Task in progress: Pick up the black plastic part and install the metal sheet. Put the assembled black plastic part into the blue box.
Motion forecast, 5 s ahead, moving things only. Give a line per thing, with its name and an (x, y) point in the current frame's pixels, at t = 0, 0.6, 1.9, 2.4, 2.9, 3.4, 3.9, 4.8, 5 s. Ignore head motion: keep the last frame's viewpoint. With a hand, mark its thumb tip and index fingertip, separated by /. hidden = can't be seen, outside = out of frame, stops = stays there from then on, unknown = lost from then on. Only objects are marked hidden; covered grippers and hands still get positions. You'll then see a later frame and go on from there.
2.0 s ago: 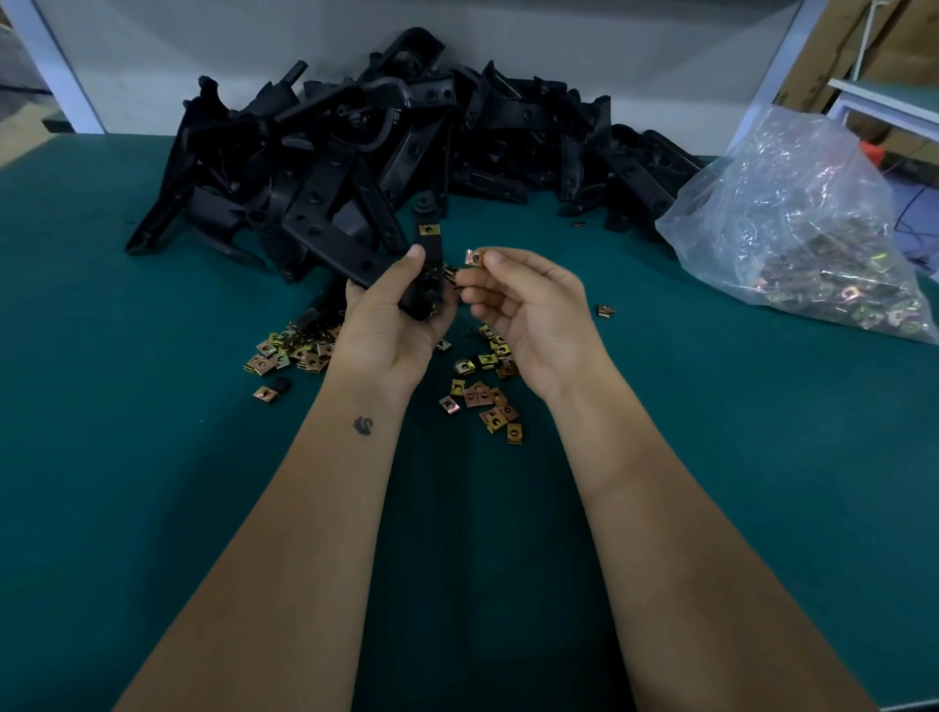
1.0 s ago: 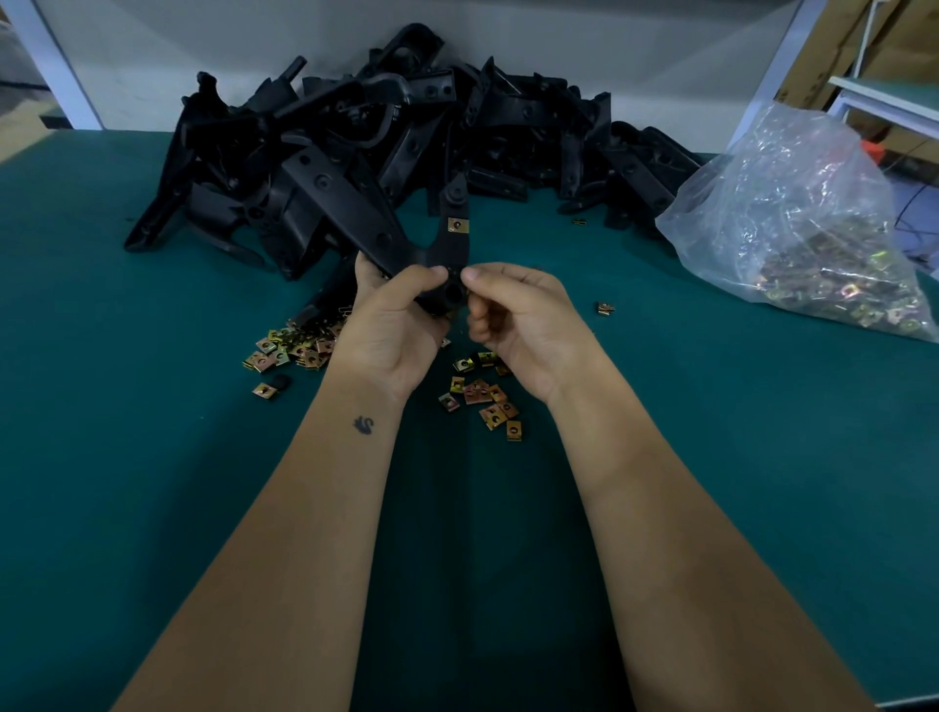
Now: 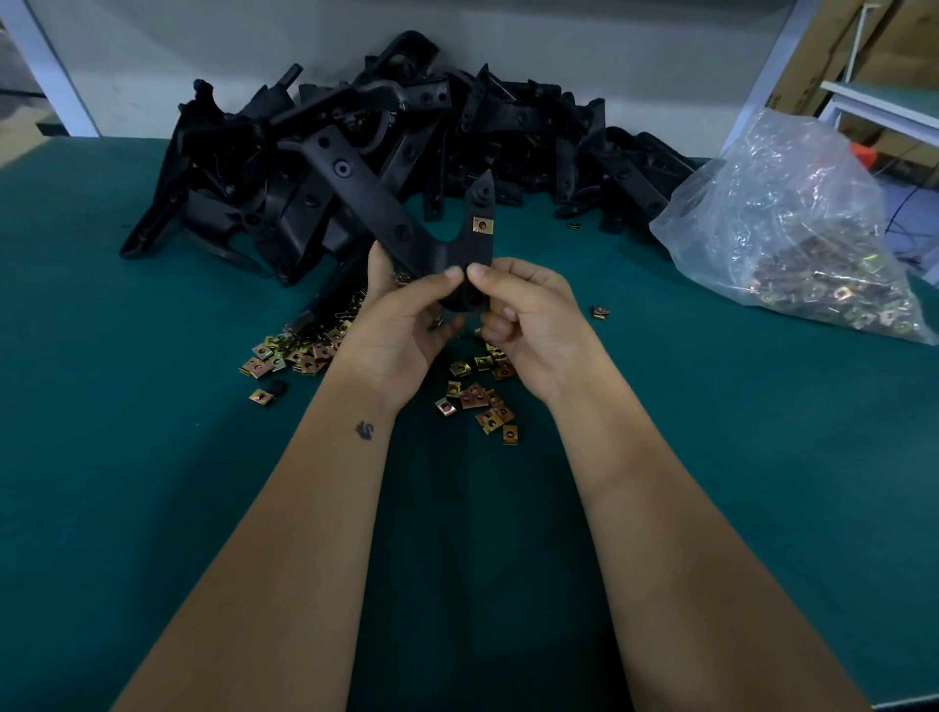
black plastic bracket: (411, 239) (387, 257) (592, 270) outside outside hidden hidden hidden hidden
black plastic bracket: (326, 301) (326, 301) (326, 301) (326, 301) (326, 301) (326, 301) (326, 301) (357, 246) (458, 235)
brass metal clip: (472, 268) (473, 253) (701, 266) outside hidden hidden hidden hidden hidden
left hand: (457, 274)/(431, 223) (435, 281)/(405, 240) (634, 289)/(627, 279) outside outside outside (562, 303)/(588, 305) (322, 301)/(343, 253) (390, 307)/(438, 271)
right hand: (467, 272)/(480, 284) (449, 264)/(476, 263) (641, 287)/(645, 280) outside outside outside (612, 293)/(596, 283) (488, 298)/(471, 309) (484, 269)/(496, 251)

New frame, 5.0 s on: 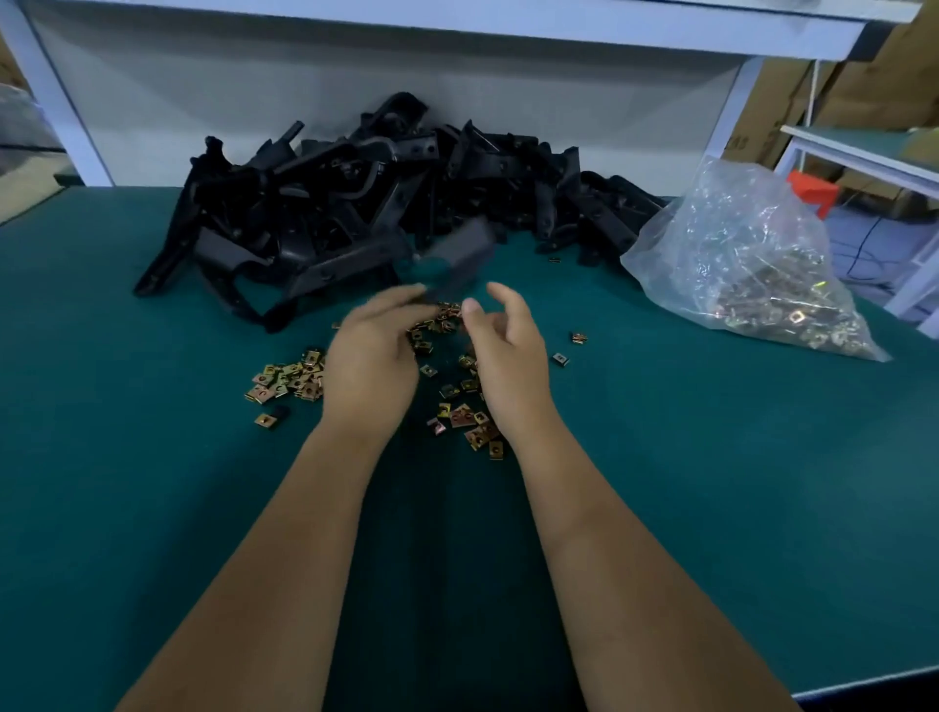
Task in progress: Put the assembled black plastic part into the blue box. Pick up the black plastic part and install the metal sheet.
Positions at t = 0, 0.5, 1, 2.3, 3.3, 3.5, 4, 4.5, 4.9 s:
black plastic bracket: (445, 272) (499, 297) (467, 274) (410, 305) (364, 304) (354, 306) (336, 310) (348, 302) (389, 294)
brass metal clip: hidden hidden hidden hidden hidden hidden (447, 360) (464, 303) (450, 308)
left hand: (385, 336)/(428, 303) (475, 358)/(492, 321) (430, 306)/(436, 289) (361, 278)/(354, 298) (376, 300)/(380, 285) (365, 301)/(367, 289) (357, 305)/(356, 299) (390, 311)/(300, 280) (412, 323)/(445, 308)
right hand: (469, 300)/(480, 284) (500, 317)/(526, 305) (467, 318)/(467, 285) (476, 299)/(467, 316) (422, 368)/(430, 330) (446, 359)/(442, 341) (450, 357)/(446, 347) (463, 309)/(459, 291) (449, 318)/(451, 299)

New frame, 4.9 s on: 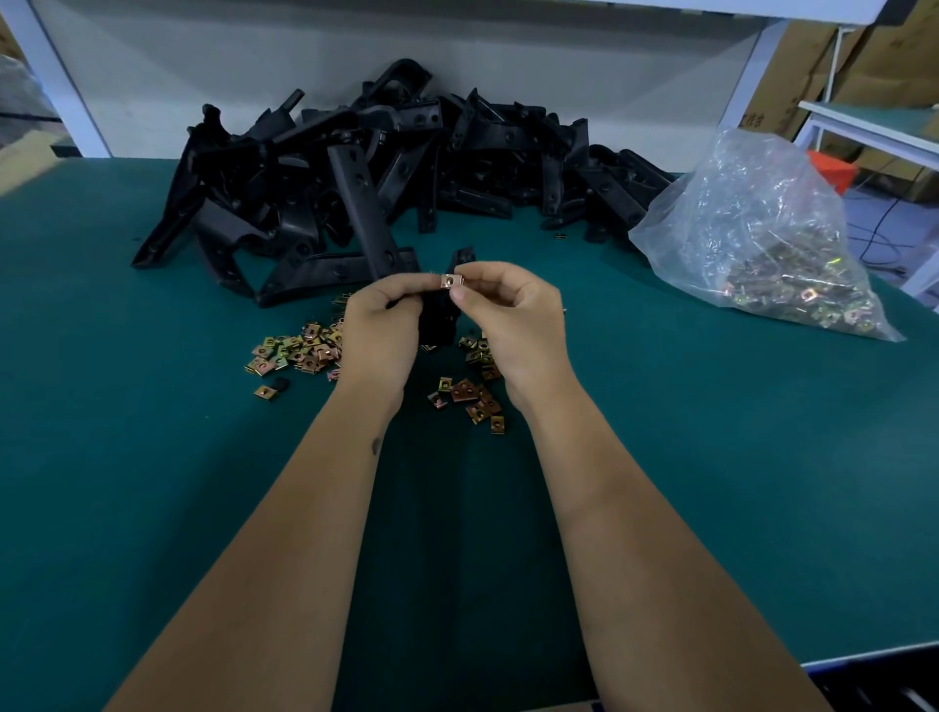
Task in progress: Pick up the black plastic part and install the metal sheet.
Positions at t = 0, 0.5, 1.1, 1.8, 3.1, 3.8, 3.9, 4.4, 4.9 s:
black plastic bracket: (389, 261) (389, 262) (392, 264) (394, 264) (396, 262) (397, 265) (395, 264) (387, 265) (327, 259)
brass metal clip: (452, 280) (452, 274) (453, 278) (455, 277) (452, 278) (458, 285) (458, 285) (772, 390) (772, 390)
left hand: (414, 296)/(447, 280) (439, 279)/(450, 272) (438, 278)/(450, 276) (440, 276)/(455, 281) (446, 267)/(465, 277) (450, 286)/(461, 290) (449, 286)/(464, 288) (428, 279)/(446, 278) (359, 247)/(376, 279)
right hand: (451, 291)/(454, 271) (482, 264)/(461, 272) (463, 282)/(457, 275) (461, 278)/(456, 277) (462, 281)/(451, 286) (461, 288)/(460, 292) (462, 287)/(459, 291) (486, 274)/(466, 289) (498, 290)/(481, 285)

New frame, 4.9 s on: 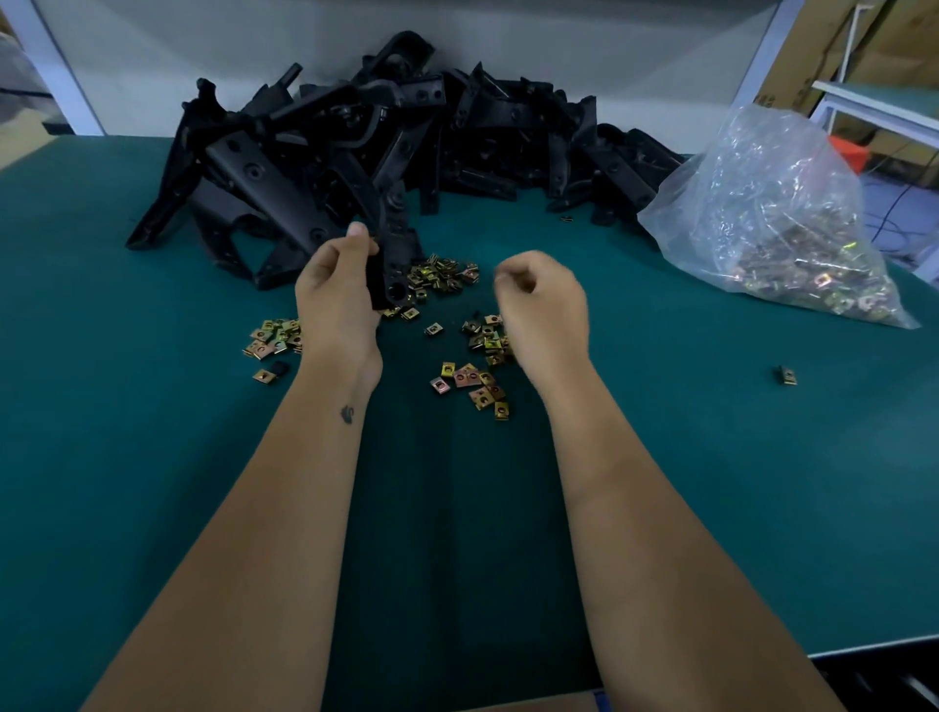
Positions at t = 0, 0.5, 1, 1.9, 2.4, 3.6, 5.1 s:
black plastic bracket: (326, 239) (335, 244) (383, 244) (393, 246) (393, 247) (374, 235) (320, 239)
greenish brass metal clip: hidden hidden (473, 255) (477, 250) (480, 250) (451, 234) (396, 225)
left hand: (359, 226)/(377, 261) (402, 252)/(399, 255) (436, 264)/(433, 232) (437, 259)/(449, 239) (446, 267)/(462, 244) (436, 256)/(436, 230) (389, 246)/(389, 226)
right hand: (503, 273)/(486, 268) (434, 319)/(442, 318) (468, 278)/(467, 245) (477, 264)/(476, 246) (478, 264)/(484, 249) (466, 253)/(476, 242) (444, 287)/(438, 264)

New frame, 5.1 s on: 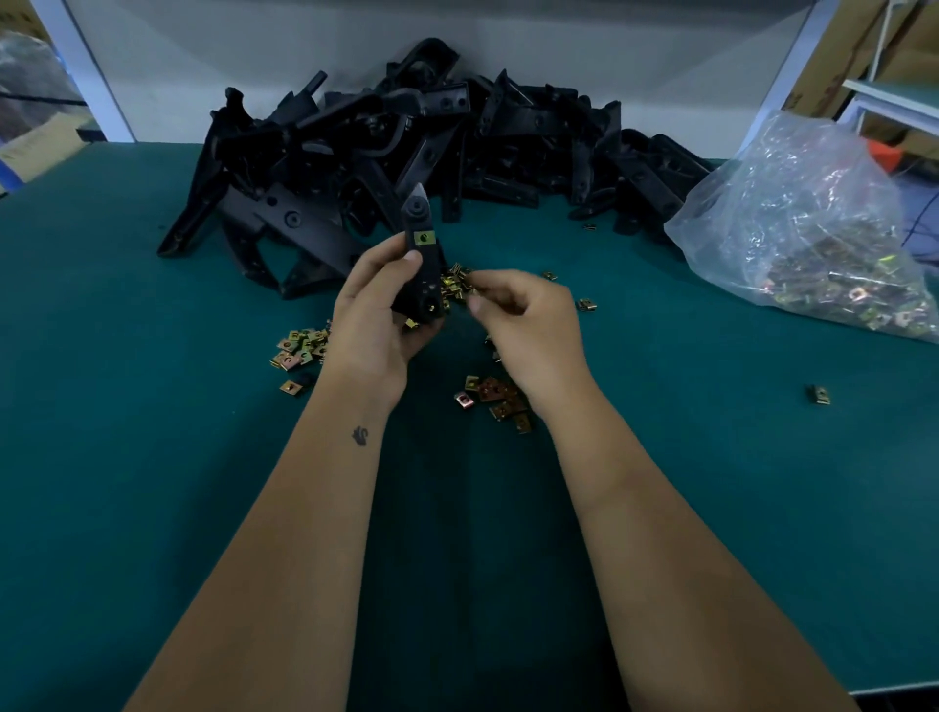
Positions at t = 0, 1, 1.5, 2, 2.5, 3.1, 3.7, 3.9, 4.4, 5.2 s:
black plastic bracket: (349, 252) (387, 261) (388, 257) (380, 260) (383, 256) (397, 259) (373, 265) (378, 267) (389, 271) (403, 273)
greenish brass metal clip: (424, 238) (459, 241) (468, 241) (458, 237) (464, 241) (473, 249) (446, 236) (448, 232) (459, 237) (463, 227)
brass metal clip: (471, 291) (500, 275) (489, 278) (483, 279) (479, 287) (482, 295) (467, 280) (470, 275) (482, 281) (489, 269)
left hand: (416, 259)/(417, 240) (450, 281)/(463, 250) (457, 284)/(465, 244) (458, 283)/(454, 241) (458, 288)/(459, 245) (463, 293)/(463, 251) (449, 280)/(442, 249) (446, 267)/(449, 251) (457, 281)/(456, 254) (401, 273)/(297, 234)
right hand: (470, 299)/(464, 276) (504, 272)/(496, 261) (485, 281)/(479, 274) (488, 279)/(484, 276) (476, 290)/(470, 293) (476, 298)/(472, 303) (460, 296)/(462, 286) (457, 293)/(468, 284) (468, 289)/(483, 297) (473, 275)/(481, 277)

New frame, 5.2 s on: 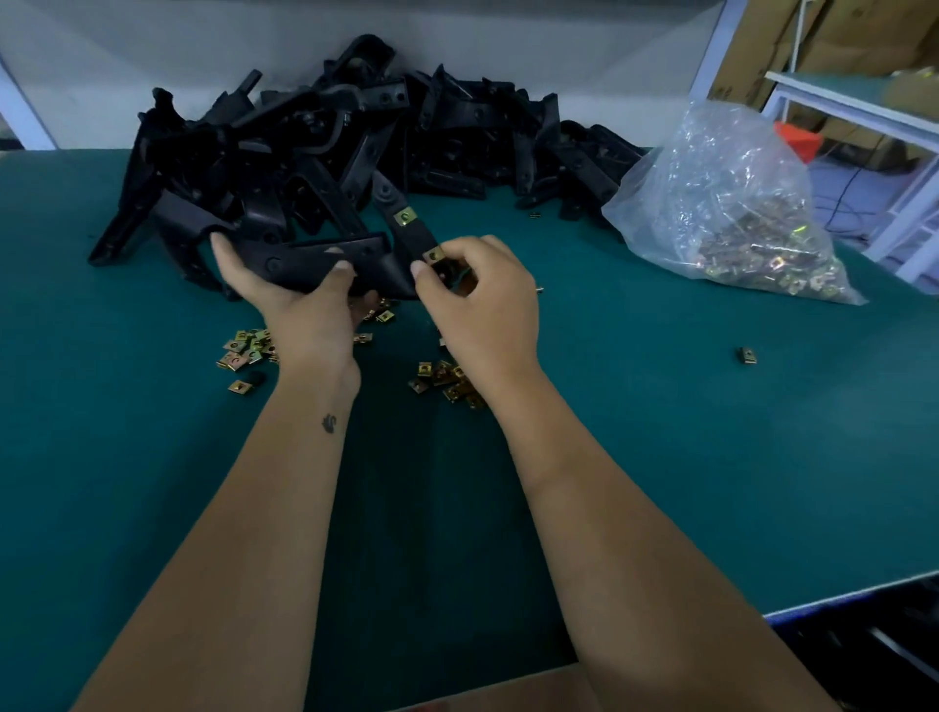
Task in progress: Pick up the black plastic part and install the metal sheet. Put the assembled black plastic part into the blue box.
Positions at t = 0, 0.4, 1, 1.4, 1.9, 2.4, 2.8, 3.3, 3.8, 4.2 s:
black plastic bracket: (348, 264) (514, 217) outside outside outside hidden hidden hidden hidden hidden
black plastic bracket: (259, 256) (259, 256) (259, 256) (259, 256) (259, 256) (259, 256) (259, 256) (259, 256) (259, 256) (308, 228)
greenish brass metal clip: (405, 216) (606, 207) outside hidden hidden hidden hidden hidden hidden hidden
brass metal clip: (434, 255) (605, 263) outside hidden hidden hidden hidden hidden hidden hidden
left hand: (347, 264)/(236, 231) (504, 201)/(476, 176) outside outside outside outside (647, 291)/(669, 312) (357, 289)/(356, 250) (339, 285)/(314, 223) (313, 263)/(324, 242)
right hand: (417, 262)/(426, 264) (562, 244)/(591, 285) outside outside outside outside (673, 261)/(652, 255) (399, 296)/(407, 286) (401, 286)/(404, 255) (416, 260)/(409, 250)

